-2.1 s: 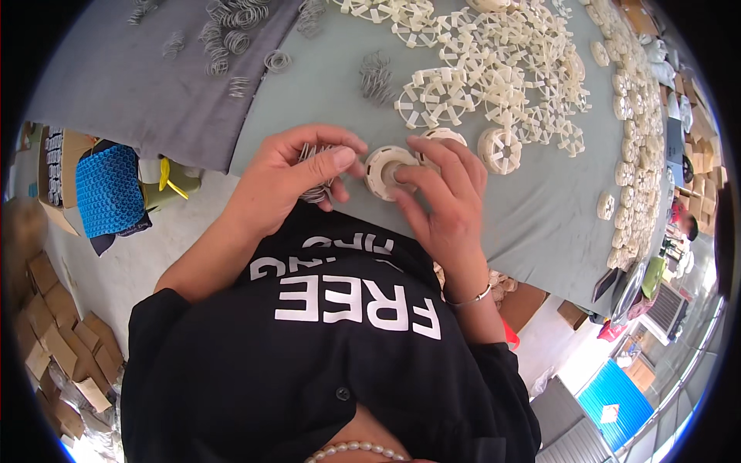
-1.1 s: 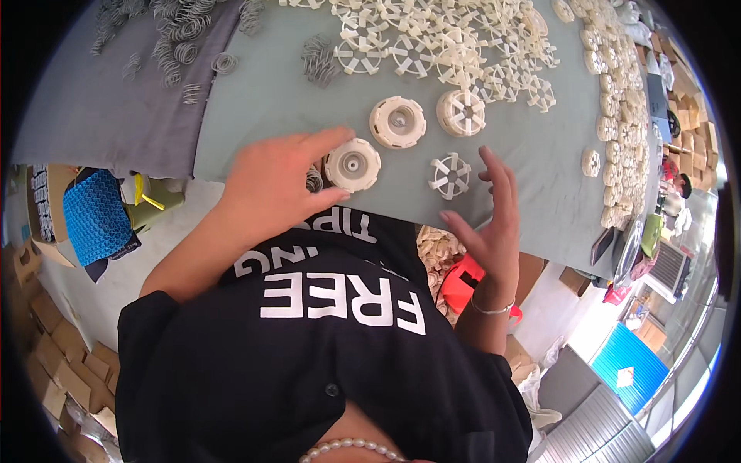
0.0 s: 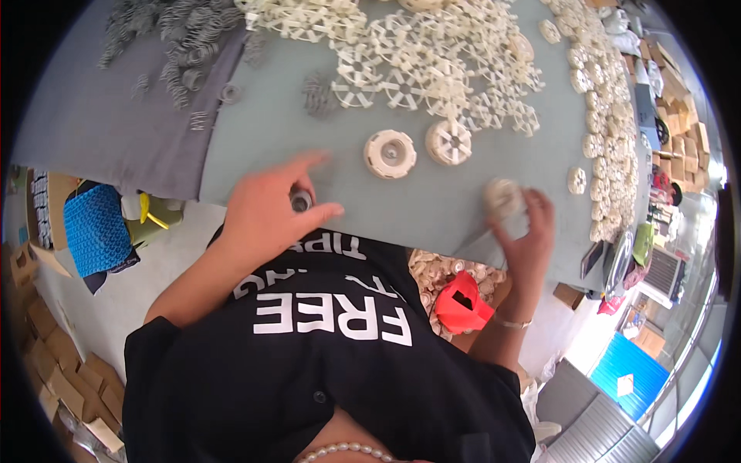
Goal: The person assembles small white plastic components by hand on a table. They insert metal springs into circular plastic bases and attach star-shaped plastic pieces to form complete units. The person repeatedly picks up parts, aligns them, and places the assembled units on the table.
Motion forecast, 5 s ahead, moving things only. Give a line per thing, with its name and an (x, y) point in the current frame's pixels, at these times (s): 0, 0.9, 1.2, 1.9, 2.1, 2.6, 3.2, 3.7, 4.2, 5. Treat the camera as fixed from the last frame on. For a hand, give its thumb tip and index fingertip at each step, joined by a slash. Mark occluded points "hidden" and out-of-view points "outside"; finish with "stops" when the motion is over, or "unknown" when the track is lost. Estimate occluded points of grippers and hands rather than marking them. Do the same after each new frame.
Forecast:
bunch of metal springs: (301, 200) (342, 212) (344, 213) (341, 215) (342, 216) (345, 192) (432, 258) (458, 131) (411, 146) (333, 178)
round white plastic base: (390, 154) (378, 207) (378, 206) (376, 206) (371, 210) hidden hidden hidden hidden hidden
assembled white plastic unit: (448, 141) (448, 141) (448, 141) (448, 141) (448, 141) (448, 141) (568, 158) hidden hidden hidden
white star-shaped plastic piece: hidden (498, 147) (505, 129) (380, 204) (374, 210) hidden hidden hidden hidden hidden
left hand: (335, 216)/(330, 156) (357, 229)/(378, 180) (361, 233)/(376, 175) (368, 222)/(368, 177) (363, 221)/(367, 179) (360, 210)/(372, 182) (431, 261)/(460, 255) (460, 152)/(483, 135) (472, 159)/(479, 145) (362, 192)/(349, 182)
right hand: (489, 216)/(508, 188) (518, 167)/(519, 127) (520, 152)/(535, 120) (393, 231)/(387, 186) (387, 237)/(383, 192) (450, 179)/(484, 143) (557, 159)/(576, 154) (510, 61)/(516, 41) outside (440, 202)/(472, 174)

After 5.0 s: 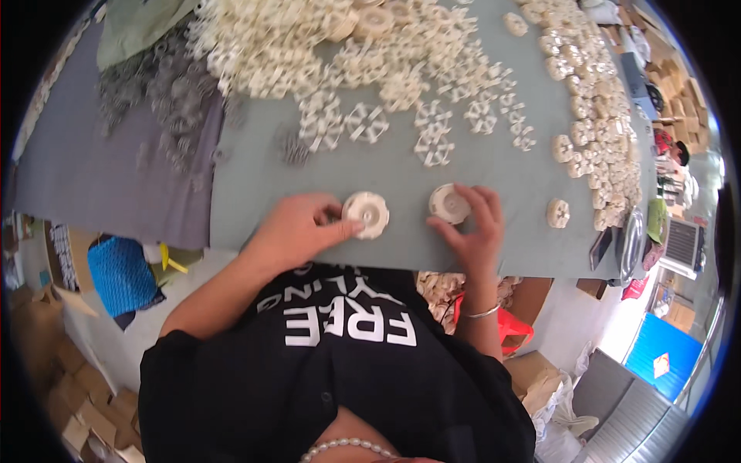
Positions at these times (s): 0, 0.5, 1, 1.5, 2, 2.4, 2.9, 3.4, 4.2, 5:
bunch of metal springs: (323, 216) (359, 265) (364, 257) (369, 251) (357, 252) (361, 264) (349, 248) (347, 227) (355, 240) (310, 206)
round white plastic base: (449, 204) (432, 212) stops
metal coil spring: hidden hidden hidden hidden (405, 252) (401, 248) (397, 244) (413, 231) (435, 213) (435, 213)
metal coil spring: hidden hidden hidden hidden hidden hidden hidden hidden (379, 244) (365, 214)
left hand: (349, 226)/(340, 217) (370, 273)/(386, 225) (372, 267)/(378, 237) (374, 248)/(388, 240) (369, 277)/(379, 245) (355, 273)/(384, 241) (365, 253)/(374, 217) (334, 217)/(354, 200) (358, 232)/(366, 222) (293, 182)/(323, 186)
right hand: (428, 223)/(454, 191) (378, 282)/(378, 249) (387, 270)/(390, 247) (402, 269)/(400, 256) (398, 261)/(398, 236) (398, 261)/(391, 237) (390, 257)/(390, 233) (388, 256)/(389, 246) (375, 255)/(389, 234) (375, 56)/(388, 40)

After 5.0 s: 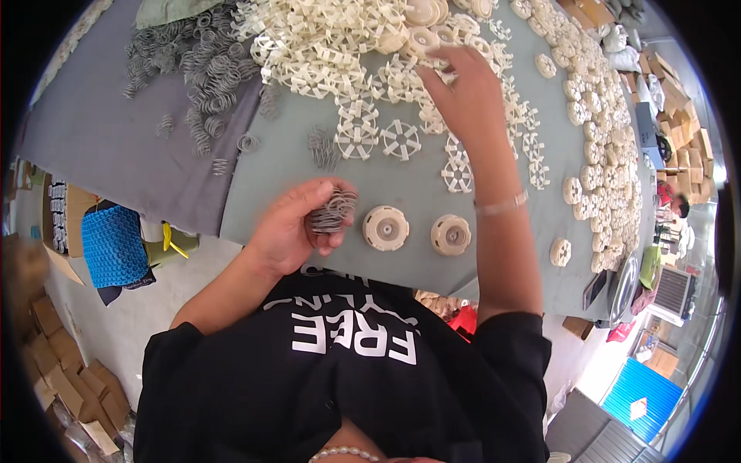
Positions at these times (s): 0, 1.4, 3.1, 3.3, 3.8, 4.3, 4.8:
bunch of metal springs: (332, 211) (331, 188) (398, 265) (391, 258) (378, 259) (374, 256) (380, 242)
metal coil spring: hidden hidden (430, 277) (443, 277) (456, 275) (441, 286) (496, 206)
left hand: (321, 183)/(348, 192) (323, 167)/(347, 173) (417, 285)/(431, 246) (419, 286)/(428, 246) (401, 286)/(406, 269) (408, 278)/(414, 260) (403, 259)/(412, 237)
right hand: (417, 73)/(431, 61) (495, 220)/(505, 200) (429, 290)/(435, 258) (439, 294)/(446, 264) (442, 290)/(468, 251) (422, 298)/(447, 288) (496, 210)/(502, 204)

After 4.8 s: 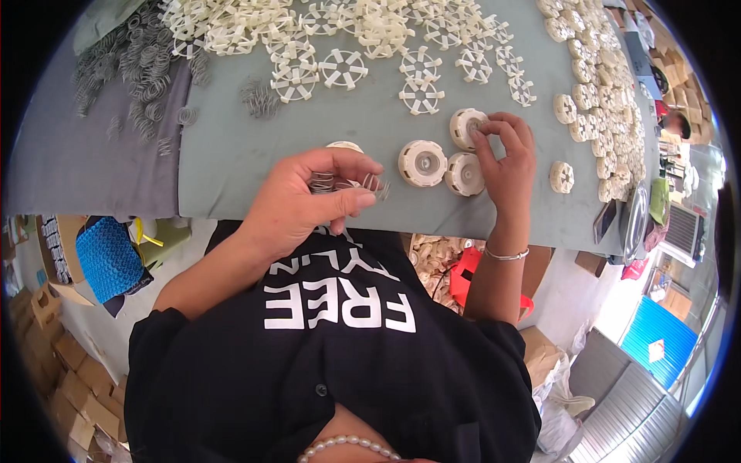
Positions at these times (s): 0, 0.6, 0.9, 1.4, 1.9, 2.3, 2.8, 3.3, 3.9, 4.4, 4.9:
bunch of metal springs: (336, 183) (358, 217) (390, 216) (381, 202) (386, 204) (390, 206) (394, 204) hidden hidden (398, 183) (390, 195)
round white plastic base: (423, 163) (423, 163) (423, 163) (423, 163) (423, 163) (423, 163) (423, 163) (420, 128) (430, 174) (429, 176) (494, 149)
round white plastic base: (465, 174) (465, 174) (465, 174) (448, 176) (450, 176) (435, 203) (431, 204) (569, 143) (569, 143) (569, 143) hidden
metal coil spring: (425, 163) (425, 163) (425, 163) (425, 163) (425, 163) (425, 163) (425, 163) (423, 128) (432, 174) hidden hidden
metal coil spring: (374, 185) (481, 203) (486, 184) (446, 177) (445, 177) (433, 204) hidden hidden hidden hidden hidden
white star-shaped plastic piece: (521, 90) (521, 90) (521, 90) (521, 90) (514, 135) (499, 170) (433, 204) (571, 143) (571, 143) (571, 143) hidden
white star-shaped plastic piece: (475, 65) (475, 65) (475, 65) (475, 65) (475, 65) (475, 65) (475, 65) (475, 65) (473, 181) (431, 174) (498, 148)
left hand: (365, 198)/(374, 172) (393, 227)/(407, 213) (420, 237)/(433, 202) (405, 216)/(419, 182) (431, 209)/(453, 159) (412, 224)/(430, 181) (418, 213)/(431, 176) (411, 165)/(427, 106) (409, 211)/(419, 150) (419, 185)/(421, 148) (457, 170)/(465, 115)
right hand: (478, 134)/(484, 127) (467, 215)/(481, 183) (485, 191)/(494, 171) (455, 179)/(464, 161) (523, 131)/(522, 124) (488, 193)/(507, 160) (437, 230)/(441, 189) (477, 85)/(497, 64) (466, 206)/(485, 162) (423, 201)/(445, 163) (521, 111)/(538, 90)

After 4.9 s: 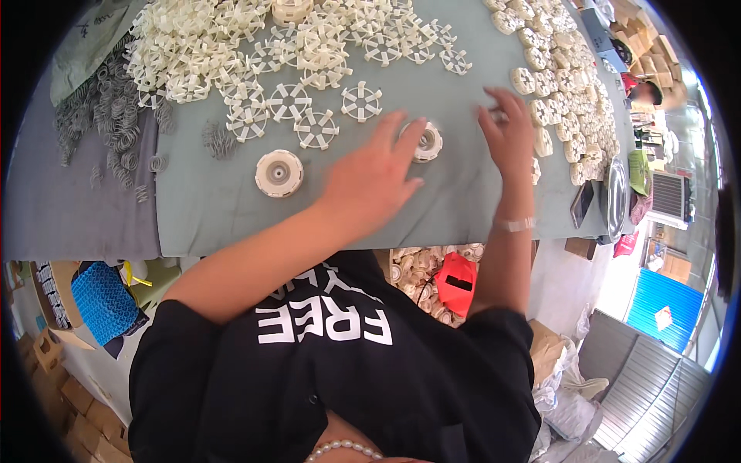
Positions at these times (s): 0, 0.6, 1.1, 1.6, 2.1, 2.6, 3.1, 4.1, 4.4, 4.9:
bunch of metal springs: (350, 216) (342, 230) (335, 222) (332, 224) (239, 202) (304, 233) (285, 232) (301, 190) (312, 206) (314, 205)
round white plastic base: (279, 174) (279, 174) (279, 174) (279, 174) (279, 174) (311, 218) (298, 218) hidden hidden hidden
round white plastic base: (448, 154) (508, 122) (508, 122) (508, 122) hidden hidden hidden hidden hidden hidden
round white plastic base: (423, 140) (367, 219) (366, 215) (363, 217) (472, 84) (472, 84) (472, 84) hidden hidden hidden
metal coil spring: (279, 174) (279, 174) (279, 174) (279, 174) (279, 174) (311, 218) (300, 218) hidden hidden hidden
metal coil spring: (425, 139) (368, 219) (370, 215) hidden hidden hidden hidden hidden hidden hidden
white star-shaped plastic piece: (450, 153) (510, 121) (510, 121) (510, 121) hidden hidden hidden hidden hidden hidden
white star-shaped plastic piece: (456, 61) (436, 162) (437, 168) (366, 216) (474, 83) (474, 83) (474, 83) hidden hidden hidden
white star-shaped plastic piece: (361, 102) (361, 102) (361, 102) (361, 102) (361, 102) (407, 167) (328, 219) hidden hidden hidden
left hand: (414, 181)/(414, 126) (361, 248)/(375, 194) (355, 240)/(369, 188) (360, 230)/(363, 191) (284, 205)/(265, 155) (318, 248)/(324, 198) (318, 240)/(310, 194) (326, 190)/(331, 178) (331, 204)/(335, 195) (332, 203)/(334, 192)
right hand: (475, 111)/(490, 87) (447, 163)/(458, 153) (439, 194)/(447, 157) (382, 241)/(379, 198) (419, 130)/(432, 97) (409, 162)/(418, 137) (361, 237)/(343, 189) outside outside outside

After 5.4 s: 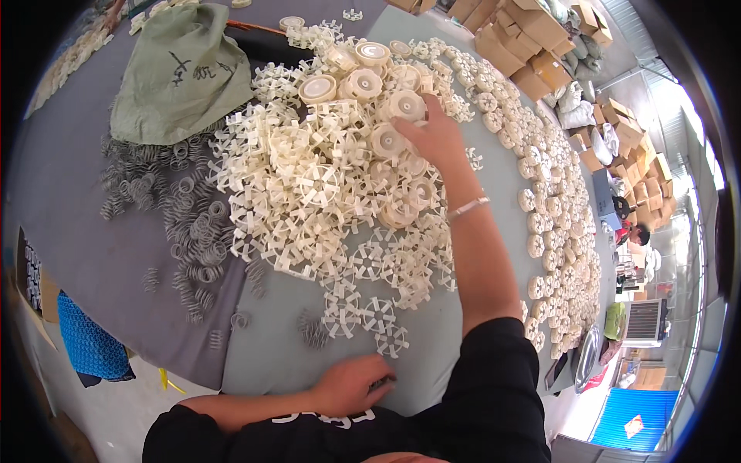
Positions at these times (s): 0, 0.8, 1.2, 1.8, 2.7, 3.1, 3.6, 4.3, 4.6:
bunch of metal springs: (380, 383) hidden hidden hidden hidden (275, 374) (254, 376) (367, 420) (378, 417)
round white plastic base: (406, 106) (413, 363) stops
round white plastic base: hidden (425, 374) (434, 378) (434, 378) (434, 378) (447, 380) (441, 394) (432, 395) (432, 395)
round white plastic base: hidden hidden hidden (390, 158) (442, 328) stops
round white plastic base: hidden hidden hidden (396, 109) (472, 353) (463, 352) stops
round white plastic base: hidden hidden hidden hidden (309, 371) (335, 373) stops
metal coil spring: hidden hidden hidden hidden hidden hidden hidden (403, 407) (471, 345)
left hand: (391, 389)/(392, 381) (352, 399)/(355, 357) (410, 224)/(395, 201) (400, 235)/(402, 199) (299, 383)/(295, 343) (313, 383)/(297, 337) (287, 377)/(272, 337) (383, 414)/(399, 386) (376, 422)/(395, 404)
right hand: (398, 127)/(427, 99) (408, 371)/(424, 338) (424, 164)/(436, 153) (380, 125)/(407, 97) (466, 352)/(474, 339) (459, 359)/(470, 336) (430, 393)/(441, 378) (398, 412)/(406, 403) (472, 351)/(477, 345)

